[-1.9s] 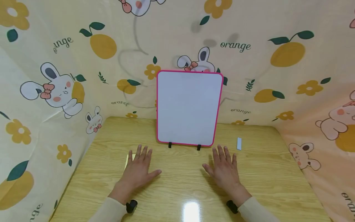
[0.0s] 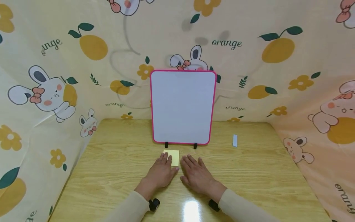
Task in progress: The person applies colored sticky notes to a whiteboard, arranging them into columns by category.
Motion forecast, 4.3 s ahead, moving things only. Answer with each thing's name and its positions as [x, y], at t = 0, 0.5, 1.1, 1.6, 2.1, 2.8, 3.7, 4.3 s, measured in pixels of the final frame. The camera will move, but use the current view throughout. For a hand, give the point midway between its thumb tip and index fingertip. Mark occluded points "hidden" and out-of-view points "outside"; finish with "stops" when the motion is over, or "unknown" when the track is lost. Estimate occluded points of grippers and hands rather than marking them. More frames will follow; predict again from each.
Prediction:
left hand: [177, 162] [178, 168] [173, 169] [172, 169] unknown

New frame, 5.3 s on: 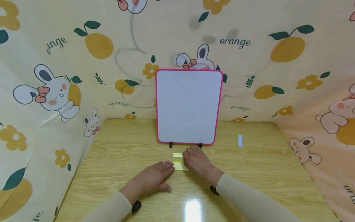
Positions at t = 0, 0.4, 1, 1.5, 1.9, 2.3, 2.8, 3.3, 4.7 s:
yellow sticky note: [180, 157] [180, 156] [180, 152] [180, 149] [180, 148] [180, 146] [183, 140] [182, 112] [173, 93]
right hand: [190, 159] [190, 157] [190, 150] [191, 146] [191, 144] [192, 143] [193, 140] [192, 116] [181, 97]

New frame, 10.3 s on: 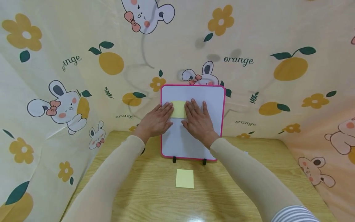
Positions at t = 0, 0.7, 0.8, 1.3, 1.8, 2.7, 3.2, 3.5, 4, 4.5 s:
right hand: [187, 114] [187, 125] [187, 125] [189, 128] [193, 138] [193, 173] [193, 182] stops

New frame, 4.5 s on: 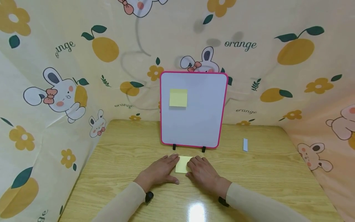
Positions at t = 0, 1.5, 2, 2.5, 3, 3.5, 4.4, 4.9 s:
yellow sticky note: hidden [183, 162] [183, 163] [182, 163] [182, 161] [182, 161] [183, 159] [183, 154]
right hand: [191, 171] [194, 169] [195, 169] [194, 165] [194, 163] [194, 164] [193, 159] [193, 152]

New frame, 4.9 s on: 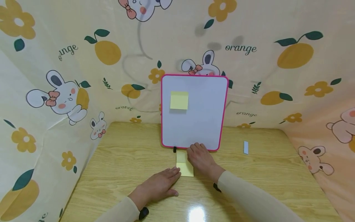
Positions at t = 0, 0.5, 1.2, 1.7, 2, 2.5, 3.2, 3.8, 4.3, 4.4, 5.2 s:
yellow sticky note: [184, 157] [184, 154] [184, 151] [183, 125] [179, 122] [177, 119] [177, 122] stops
right hand: [194, 154] [195, 151] [195, 146] [192, 129] [187, 126] [185, 123] [186, 126] [182, 129] [183, 127] [184, 127] [186, 128]

